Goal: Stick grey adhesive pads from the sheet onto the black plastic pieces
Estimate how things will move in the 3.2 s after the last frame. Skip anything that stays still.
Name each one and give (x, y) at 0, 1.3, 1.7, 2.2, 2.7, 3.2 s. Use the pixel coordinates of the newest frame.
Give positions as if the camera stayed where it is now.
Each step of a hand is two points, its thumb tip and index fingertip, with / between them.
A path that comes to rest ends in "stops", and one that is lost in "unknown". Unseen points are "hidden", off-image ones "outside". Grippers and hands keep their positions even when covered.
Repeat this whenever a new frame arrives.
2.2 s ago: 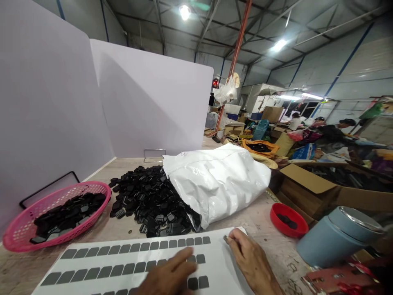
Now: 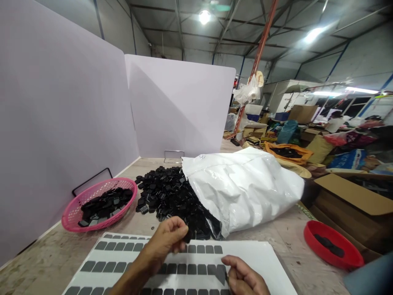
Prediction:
black plastic piece: (186, 237) (195, 276) (193, 281) (197, 287) (198, 284) (197, 288)
left hand: (188, 225)/(183, 233) (205, 294)/(202, 271) outside/(198, 274) outside/(201, 279) outside/(200, 279) outside/(201, 278)

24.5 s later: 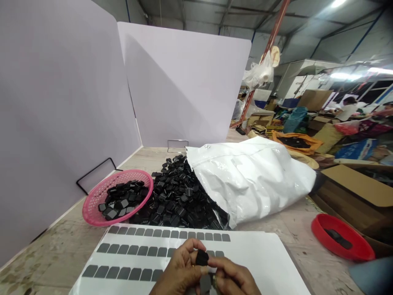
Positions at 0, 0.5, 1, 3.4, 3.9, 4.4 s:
small metal picking tool: hidden hidden (213, 264) hidden hidden (229, 262)
black plastic piece: (202, 258) (204, 261) (204, 263) hidden (200, 268) (197, 261)
grey adhesive pad: hidden (206, 259) (204, 262) hidden (200, 268) (197, 261)
left hand: (209, 272)/(205, 253) (214, 274)/(206, 254) (216, 277)/(207, 257) unknown

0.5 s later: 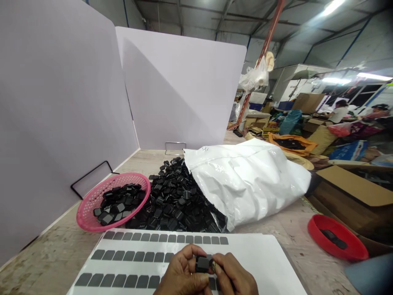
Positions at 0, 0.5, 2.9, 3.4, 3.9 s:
small metal picking tool: hidden (211, 268) hidden hidden (227, 266)
black plastic piece: (201, 265) (202, 267) hidden (197, 272) (194, 265)
grey adhesive pad: (204, 263) (202, 266) hidden (197, 272) (194, 265)

